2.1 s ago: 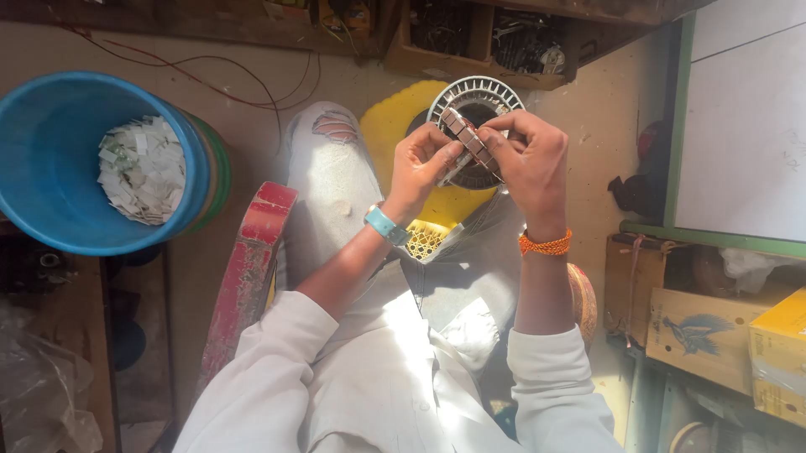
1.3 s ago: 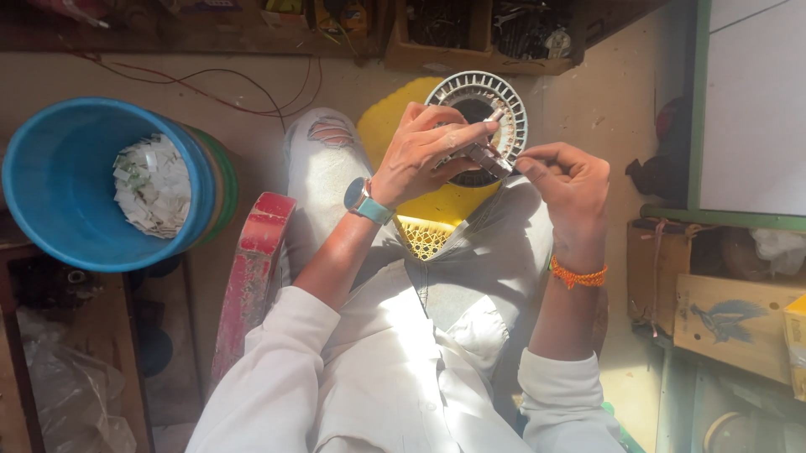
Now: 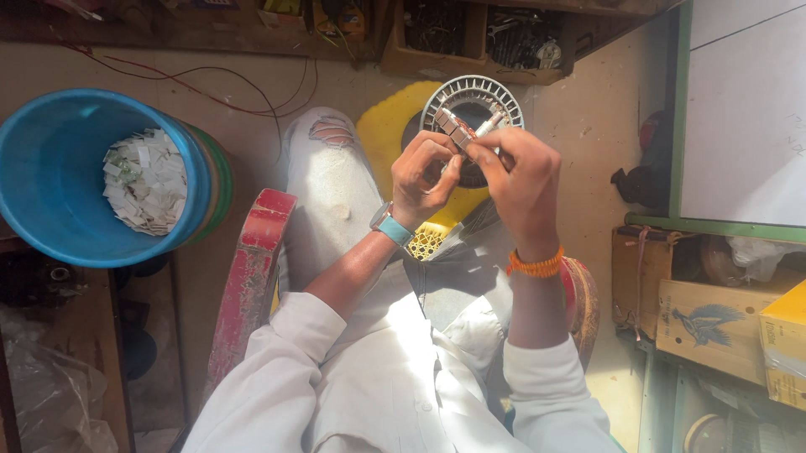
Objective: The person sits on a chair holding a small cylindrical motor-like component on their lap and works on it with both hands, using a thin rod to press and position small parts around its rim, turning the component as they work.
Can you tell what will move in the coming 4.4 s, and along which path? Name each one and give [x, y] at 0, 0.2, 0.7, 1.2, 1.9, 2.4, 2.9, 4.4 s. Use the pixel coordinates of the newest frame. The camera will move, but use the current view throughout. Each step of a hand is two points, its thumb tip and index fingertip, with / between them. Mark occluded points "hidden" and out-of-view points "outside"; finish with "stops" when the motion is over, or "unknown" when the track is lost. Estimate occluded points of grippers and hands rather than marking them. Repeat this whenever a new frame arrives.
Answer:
left hand: [459, 158]/[449, 161] [459, 156]/[452, 156] [481, 178]/[492, 137] [476, 172]/[483, 146] [462, 176]/[467, 166] [455, 155]/[445, 160] [454, 157]/[445, 159] [462, 172]/[451, 168]
right hand: [478, 149]/[481, 144] [481, 133]/[478, 132] [510, 155]/[509, 152] [490, 184]/[496, 181] [468, 187]/[466, 182] [479, 152]/[479, 147] [481, 130]/[478, 130] [468, 198]/[473, 190]

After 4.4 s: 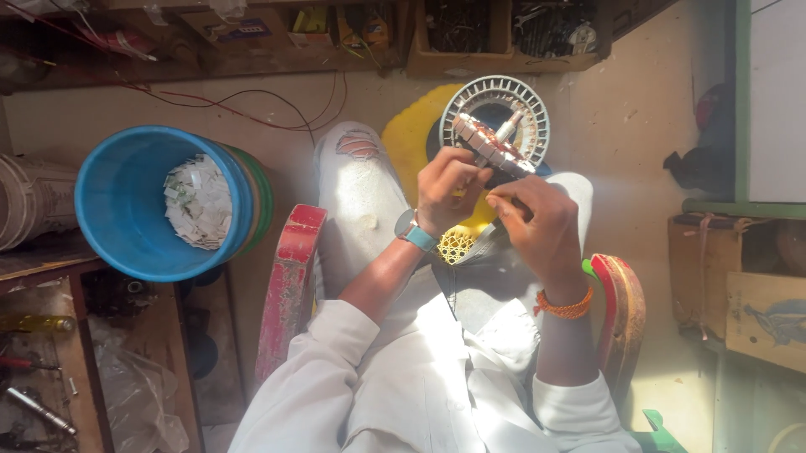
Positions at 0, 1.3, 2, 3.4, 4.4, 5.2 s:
left hand: [489, 174]/[476, 171] [496, 174]/[506, 144] [494, 176]/[497, 168] [492, 171]/[493, 142] [504, 176]/[514, 154] [479, 165]/[474, 166]
right hand: [495, 200]/[500, 192] [535, 180]/[538, 176] [483, 194]/[485, 186] [534, 154]/[531, 150] [504, 186]/[506, 180] [495, 148]/[500, 143]

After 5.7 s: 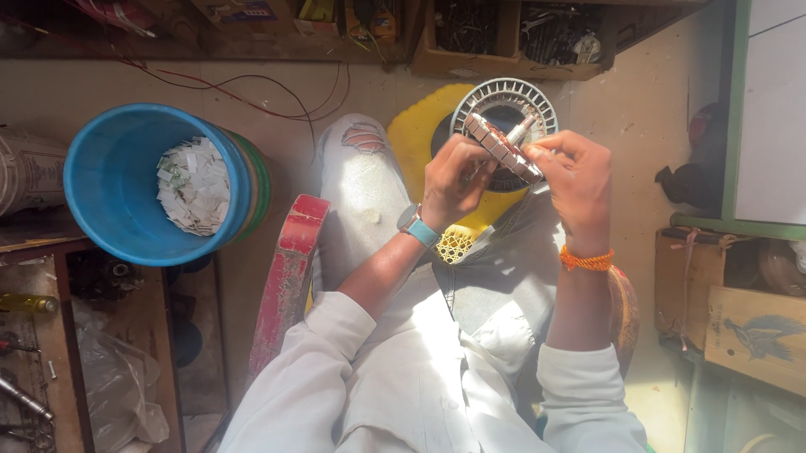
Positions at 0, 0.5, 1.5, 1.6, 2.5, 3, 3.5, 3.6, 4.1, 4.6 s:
left hand: [495, 165]/[488, 152] [506, 176]/[518, 150] [487, 160]/[476, 162] [487, 158]/[476, 160] [509, 177]/[518, 151] [497, 169]/[488, 165] [486, 156]/[475, 158] [487, 157]/[476, 160] [497, 161]/[487, 149] [508, 183]/[515, 149]
right hand: [534, 151]/[531, 149] [527, 185]/[534, 182] [512, 151]/[514, 146] [512, 139]/[514, 134] [517, 193]/[523, 188] [495, 199]/[498, 193] [515, 136]/[512, 133] [517, 137]/[516, 132] [546, 142]/[546, 142] [523, 193]/[529, 187]

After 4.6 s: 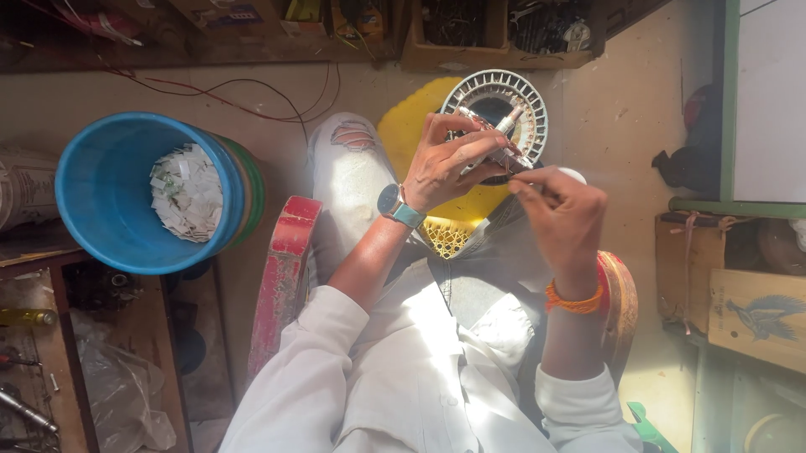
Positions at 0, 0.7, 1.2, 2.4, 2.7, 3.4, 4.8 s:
left hand: [500, 175]/[504, 140] [496, 168]/[487, 168] [468, 144]/[459, 149] [496, 168]/[488, 147] [505, 179]/[505, 159] [475, 155]/[471, 156] [496, 164]/[505, 140]
right hand: [515, 185]/[521, 178] [505, 187]/[506, 180] [507, 122]/[508, 117] [530, 191]/[533, 185] [504, 199]/[511, 190] [493, 188]/[495, 178] [511, 173]/[519, 170]

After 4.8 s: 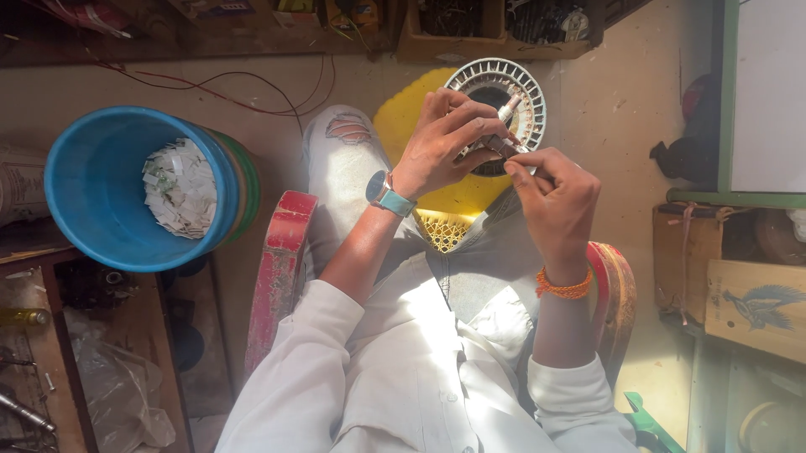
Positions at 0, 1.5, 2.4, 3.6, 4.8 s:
left hand: [494, 156]/[503, 131] [495, 157]/[487, 138] [496, 172]/[492, 147] [491, 154]/[488, 142] [491, 155]/[482, 154]
right hand: [509, 166]/[517, 162] [531, 135]/[530, 133] [487, 180]/[495, 176] [528, 138]/[529, 132] [493, 175]/[500, 169]

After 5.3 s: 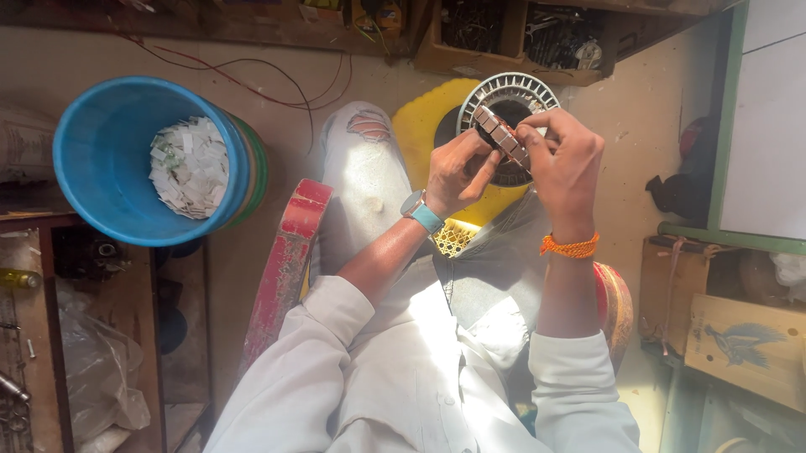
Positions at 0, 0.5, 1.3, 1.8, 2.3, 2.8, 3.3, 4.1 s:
left hand: [498, 153]/[488, 155] [514, 172]/[525, 144] [516, 172]/[526, 146] [524, 172]/[533, 148] [509, 169]/[528, 147] [494, 160]/[481, 162] [491, 156]/[484, 158] [511, 167]/[522, 143]
right hand: [525, 129]/[526, 124] [547, 164]/[549, 161] [534, 177]/[537, 174] [552, 157]/[554, 151] [510, 185]/[514, 182] [522, 163]/[523, 159] [521, 130]/[518, 128] [559, 165]/[559, 159]

